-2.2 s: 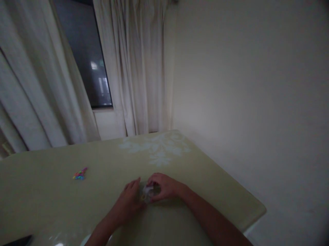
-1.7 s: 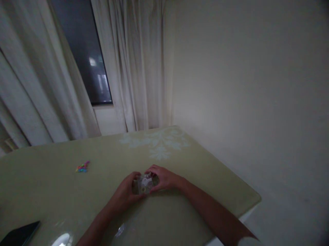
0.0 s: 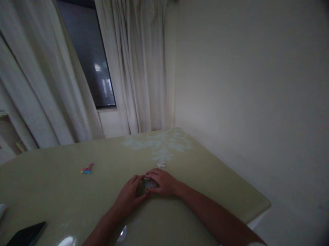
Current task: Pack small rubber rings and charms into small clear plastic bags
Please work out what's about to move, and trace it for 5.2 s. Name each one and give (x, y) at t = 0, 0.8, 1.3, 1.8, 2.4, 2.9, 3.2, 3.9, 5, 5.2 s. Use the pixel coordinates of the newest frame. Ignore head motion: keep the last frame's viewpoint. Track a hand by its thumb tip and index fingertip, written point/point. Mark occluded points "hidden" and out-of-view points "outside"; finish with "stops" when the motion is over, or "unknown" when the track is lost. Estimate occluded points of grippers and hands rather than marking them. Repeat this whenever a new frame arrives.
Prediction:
clear plastic bag with white label: (148, 184) (147, 182) (147, 180) (146, 178) (144, 177) (144, 174) (143, 173) (143, 175) (144, 173) (143, 172)
bunch of colorful rubber rings: (148, 185) (147, 182) (147, 181) (146, 180) (144, 180) hidden hidden hidden (145, 179) (144, 178)
left hand: (149, 191)/(148, 177) (148, 188)/(145, 172) (147, 186)/(145, 170) (145, 184)/(143, 168) (139, 185)/(144, 167) (137, 183)/(149, 170) (137, 183)/(148, 170) (133, 184)/(145, 168) (144, 180)/(137, 165) (141, 178)/(135, 164)
right hand: (146, 194)/(143, 177) (146, 193)/(143, 176) (147, 191)/(142, 175) (147, 189)/(142, 174) (146, 190)/(141, 174) (147, 191)/(143, 173) (146, 191)/(142, 174) (146, 191)/(143, 178) (146, 188)/(148, 161) (147, 185)/(147, 163)

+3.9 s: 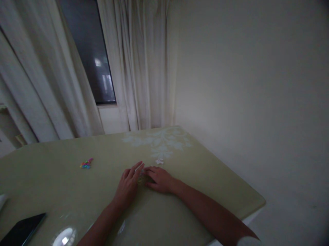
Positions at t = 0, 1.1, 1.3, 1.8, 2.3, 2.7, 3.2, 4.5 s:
clear plastic bag with white label: (142, 172) (143, 170) (141, 168) (120, 179) (130, 181) (135, 182) hidden hidden
left hand: (131, 180)/(144, 165) (142, 176)/(136, 161) (140, 174)/(134, 160) (116, 184)/(118, 170) (130, 187)/(132, 171) (136, 186)/(141, 173) (139, 180)/(144, 182) (141, 180)/(146, 178)
right hand: (144, 186)/(142, 174) (145, 184)/(147, 158) (145, 181)/(146, 160) (135, 188)/(136, 168) (146, 182)/(143, 182) (149, 185)/(147, 173) (148, 183)/(147, 176) (147, 180)/(146, 179)

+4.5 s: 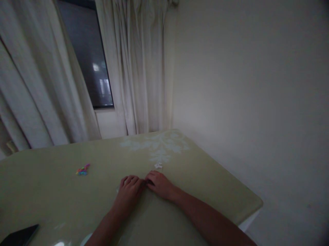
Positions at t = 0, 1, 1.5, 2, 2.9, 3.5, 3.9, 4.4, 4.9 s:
left hand: (140, 185)/(144, 184) (138, 187)/(143, 184) (133, 189)/(139, 185) unknown
right hand: (146, 185)/(145, 184) (144, 187)/(143, 182) (141, 187)/(142, 183) (142, 189)/(143, 184) (145, 185)/(145, 181) (149, 183)/(147, 179) (156, 193)/(152, 178) (160, 197)/(152, 177) (153, 185)/(150, 179)

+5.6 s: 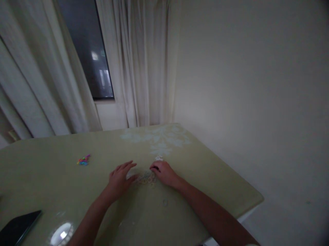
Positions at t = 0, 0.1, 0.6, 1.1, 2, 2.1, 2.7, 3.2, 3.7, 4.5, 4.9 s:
left hand: (134, 175)/(136, 165) (131, 178)/(131, 164) (134, 183)/(137, 170) (140, 177)/(143, 179) (145, 172)/(146, 169) (145, 171)/(146, 167) (144, 170)/(146, 167) (144, 171)/(145, 166) (143, 171)/(146, 168) (140, 172)/(144, 170) (144, 172)/(145, 170)
right hand: (151, 169)/(149, 170) (151, 170)/(149, 169) (148, 182)/(147, 178) (149, 175)/(148, 176) (148, 169)/(148, 171) (148, 169)/(148, 171) (148, 166)/(149, 171) stops

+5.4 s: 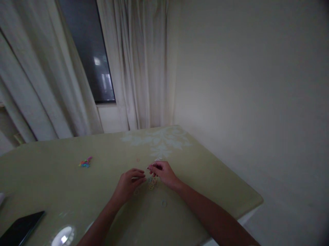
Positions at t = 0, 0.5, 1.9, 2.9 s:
left hand: (145, 178)/(145, 178) (140, 173)/(147, 172) (145, 176)/(146, 173) (142, 173)/(145, 172)

